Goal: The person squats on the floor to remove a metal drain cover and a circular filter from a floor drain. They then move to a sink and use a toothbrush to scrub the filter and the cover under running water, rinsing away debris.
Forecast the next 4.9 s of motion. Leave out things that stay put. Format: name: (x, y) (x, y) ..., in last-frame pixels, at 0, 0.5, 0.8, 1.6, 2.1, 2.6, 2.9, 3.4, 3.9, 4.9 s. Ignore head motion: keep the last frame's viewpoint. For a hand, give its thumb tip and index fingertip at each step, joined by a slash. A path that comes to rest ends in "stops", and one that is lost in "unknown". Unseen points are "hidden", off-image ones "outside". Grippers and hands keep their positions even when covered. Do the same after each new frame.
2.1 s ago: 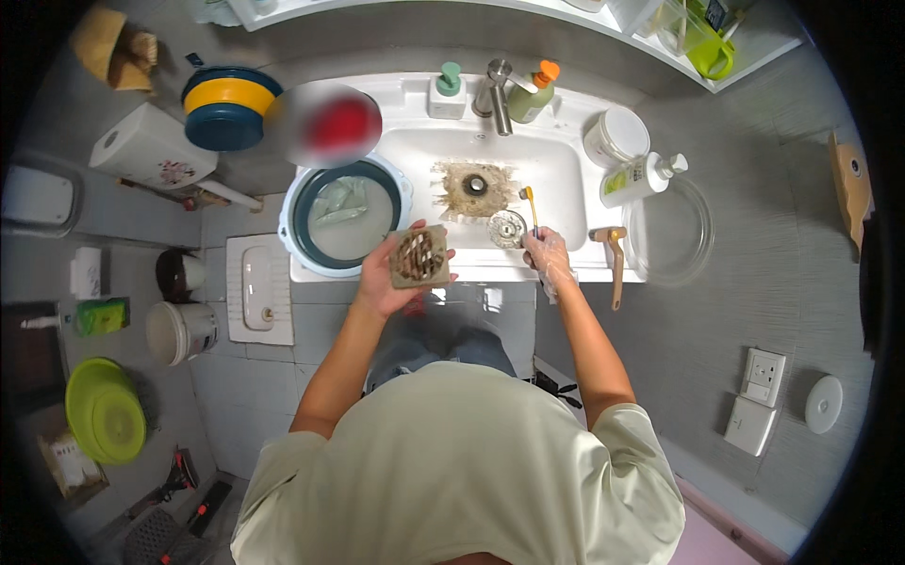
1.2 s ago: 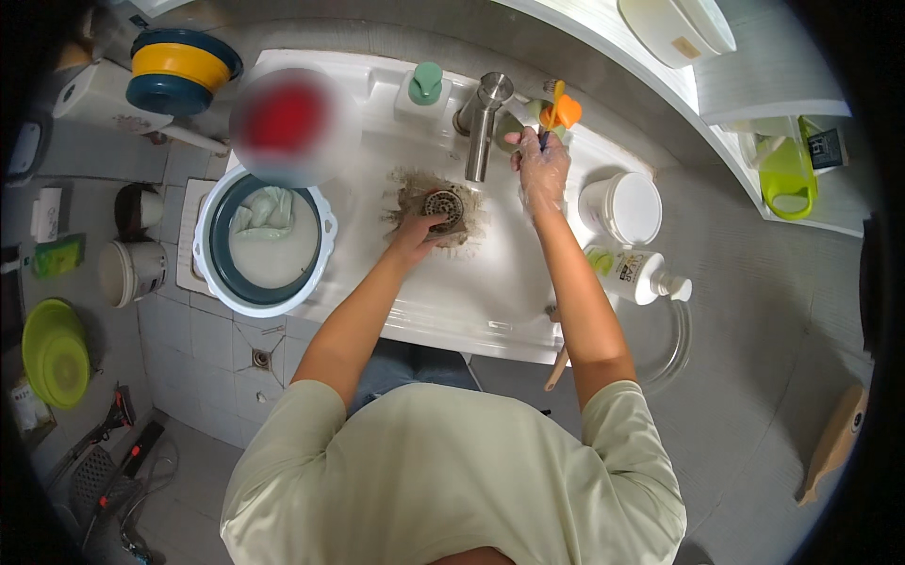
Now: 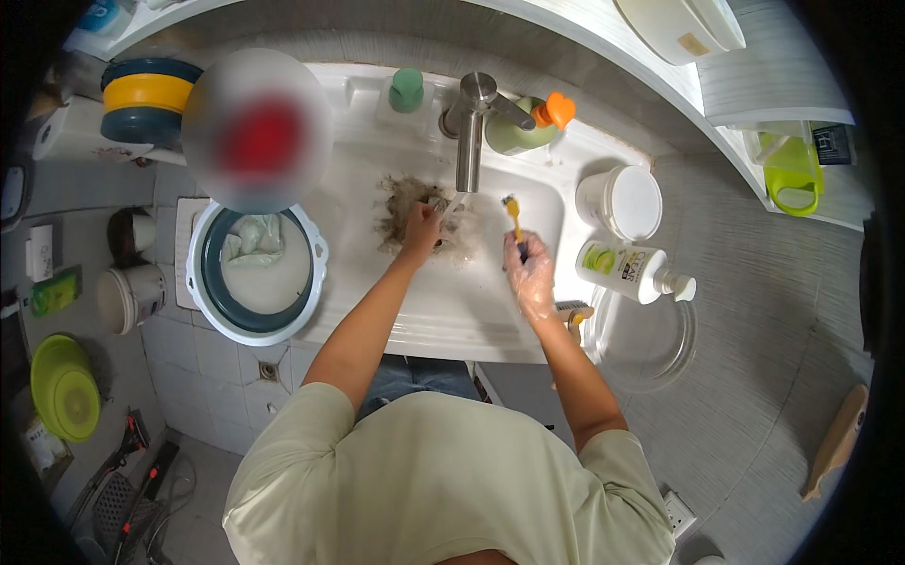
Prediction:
round perforated metal filter: (431, 212) (449, 204) (456, 207) (445, 210) (450, 209) (452, 196) (449, 185) (451, 196) stops
yellow toothbrush with dark grip: (516, 223) (484, 224) (474, 209) (473, 202) (469, 202) (472, 190) (458, 222) (460, 206) (458, 209) (479, 207)
left hand: (440, 219)/(440, 212) (435, 185)/(454, 180) (444, 191)/(470, 189) (428, 185)/(462, 202) (434, 176)/(476, 204) (430, 166)/(460, 179) (426, 167)/(453, 163) (435, 176)/(459, 173) stops
right hand: (508, 240)/(506, 241) (494, 238)/(490, 238) (479, 213)/(486, 225) (478, 211)/(489, 214) (485, 203)/(493, 205) (489, 197)/(501, 205) (468, 225)/(468, 235) (466, 210)/(474, 221) (465, 214)/(473, 224) (485, 215)/(486, 222)

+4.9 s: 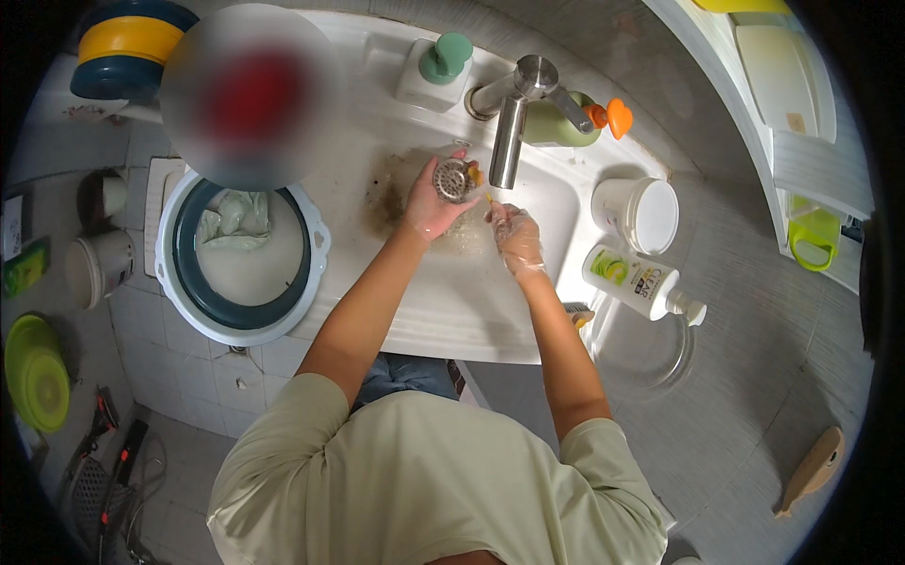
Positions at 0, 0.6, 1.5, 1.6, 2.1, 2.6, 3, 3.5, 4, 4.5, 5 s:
round perforated metal filter: (452, 179) (458, 183) (445, 173) (445, 175) (466, 193) (452, 178) (481, 180) (482, 195) (467, 226) (596, 253) (620, 269)
yellow toothbrush with dark grip: (488, 195) (483, 198) (501, 192) (496, 195) (484, 190) (510, 197) (521, 213) (526, 232) (551, 255) (561, 303) (602, 309)
left hand: (437, 156)/(463, 156) (434, 163)/(461, 155) (413, 151)/(448, 140) (411, 152)/(449, 139) (434, 158)/(480, 161) (416, 144)/(464, 141) (497, 187)/(487, 162) (489, 193)/(487, 175) (464, 243)/(468, 227) (567, 279)/(599, 238) (603, 283)/(621, 254)
right hand: (495, 206)/(493, 212) (485, 213)/(488, 211) (504, 211)/(501, 212) (501, 217)/(498, 219) (489, 203)/(491, 201) (512, 210)/(504, 220) (524, 231)/(516, 240) (530, 255)/(522, 262) (552, 277)/(546, 277) (562, 327)/(558, 320) (587, 332)/(578, 327)

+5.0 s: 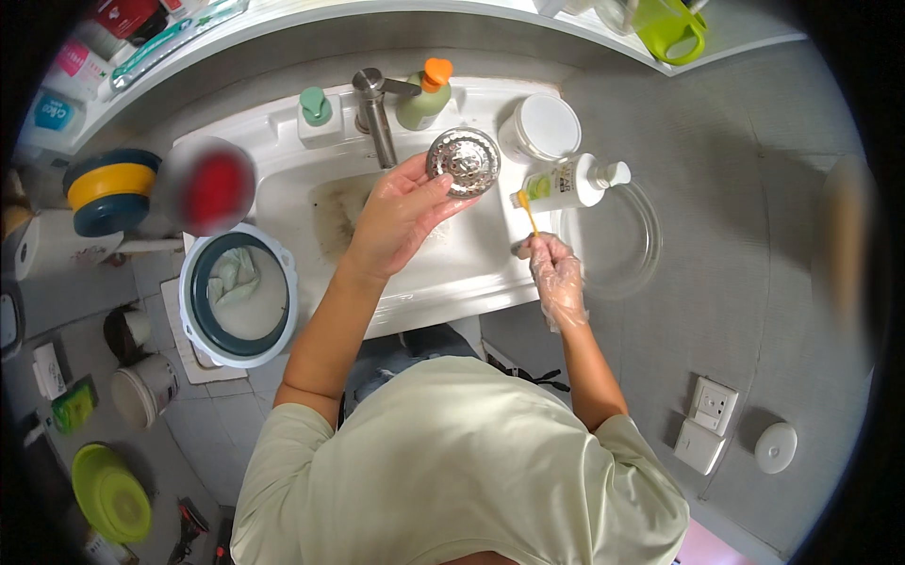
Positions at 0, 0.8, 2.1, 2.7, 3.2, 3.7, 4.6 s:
round perforated metal filter: (464, 162) (352, 191) (392, 186) (382, 178) (380, 202) (356, 219) (417, 195)
yellow toothbrush with dark grip: (532, 219) (432, 199) (399, 199) (411, 201) (422, 116) (451, 202) (437, 207)
left hand: (449, 177)/(465, 154) (347, 205)/(350, 198) (390, 199)/(395, 189) (377, 188)/(386, 182) (376, 207)/(376, 203) (345, 209)/(360, 194) (390, 169)/(429, 157)
right hand: (527, 244)/(522, 245) (442, 209)/(436, 224) (419, 202)/(415, 200) (422, 207)/(422, 207) (447, 128)/(428, 85) (451, 220)/(453, 211) (449, 224)/(453, 226)

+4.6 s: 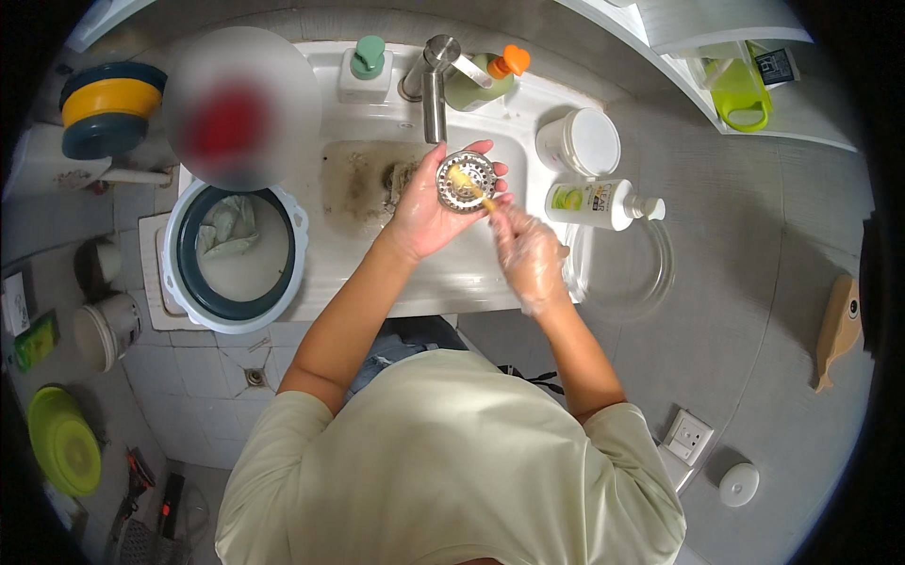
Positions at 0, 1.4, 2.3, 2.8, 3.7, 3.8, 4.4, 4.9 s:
round perforated metal filter: (465, 181) (437, 180) (448, 193) (446, 183) (440, 176) (432, 172) (430, 177) (439, 184)
yellow toothbrush with dark grip: (482, 198) (478, 229) (482, 188) (474, 180) (450, 216) (455, 221) (432, 205) (444, 197)
left hand: (443, 146)/(488, 144) (410, 145)/(450, 143) (417, 157)/(472, 153) (419, 149)/(467, 144) (417, 139)/(441, 144) (415, 139)/(438, 142) (412, 139)/(431, 150) (407, 136)/(473, 152)
right hand: (492, 219)/(492, 220) (489, 249)/(491, 253) (494, 211)/(499, 210) (490, 211)/(495, 212) (475, 237)/(483, 248) (477, 238)/(484, 248) (455, 226)/(462, 224) (485, 218)/(492, 211)

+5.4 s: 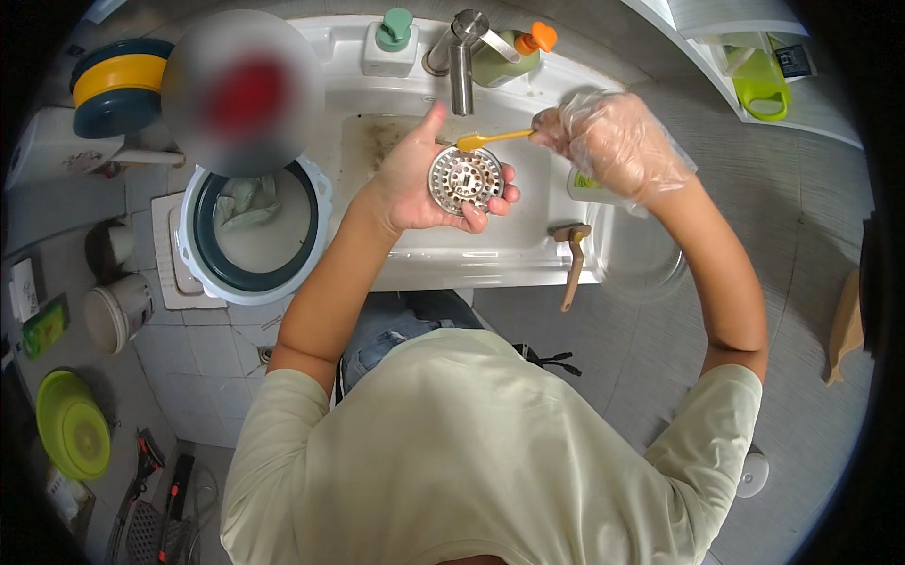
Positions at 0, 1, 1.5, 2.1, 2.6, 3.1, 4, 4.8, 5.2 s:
round perforated metal filter: (465, 179) (436, 129) (455, 131) (448, 121) (447, 127) (433, 127) (417, 127) (453, 123) (452, 127)
yellow toothbrush with dark grip: (503, 136) (484, 174) (476, 148) (476, 145) (470, 144) (463, 141) (456, 170) (521, 50) (531, 32)
left hand: (442, 106)/(516, 171) (378, 84)/(463, 94) (400, 86)/(473, 90) (407, 83)/(468, 87) (408, 90)/(458, 90) (401, 92)/(445, 91) (384, 100)/(428, 99) (435, 104)/(462, 99) (451, 114)/(457, 108)
right hand: (549, 143)/(537, 133) (510, 186)/(522, 193) (504, 170)/(513, 181) (505, 171)/(508, 188) (493, 169)/(501, 184) (486, 160)/(492, 174) (472, 191)/(477, 200) (517, 74)/(519, 77) (514, 55)/(509, 58)

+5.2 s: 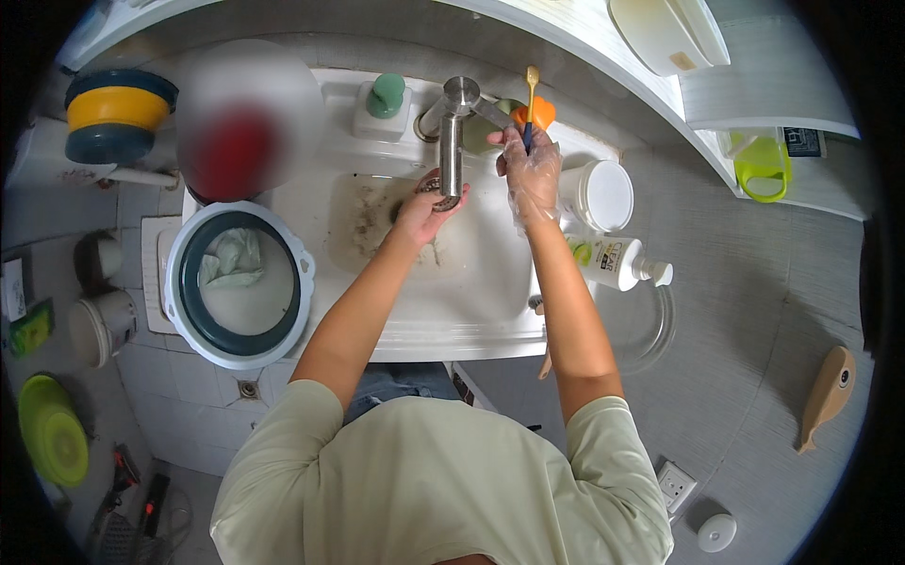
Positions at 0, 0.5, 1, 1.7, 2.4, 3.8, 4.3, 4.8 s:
square metal drain cover: hidden hidden hidden (437, 226) (437, 226) (417, 231) (400, 239) (413, 249)
round perforated metal filter: (441, 194) (434, 199) (412, 220) (528, 211) (604, 201) stops
yellow toothbrush with dark grip: (530, 105) (466, 231) (468, 189) (530, 287) (517, 308) (449, 248) (466, 239) (424, 240)
left hand: (441, 180)/(448, 172) (435, 181)/(438, 174) (419, 231)/(415, 214) (540, 203)/(536, 193) (411, 241)/(414, 233) (405, 224)/(399, 225) (383, 216)/(409, 212) (379, 204)/(433, 221)
right hand: (510, 130)/(505, 132) (474, 245)/(474, 246) (487, 212)/(498, 170) (530, 307)/(520, 299) (521, 339)/(516, 333) (457, 254)/(461, 252) (459, 251)/(464, 241) (449, 264)/(427, 246)

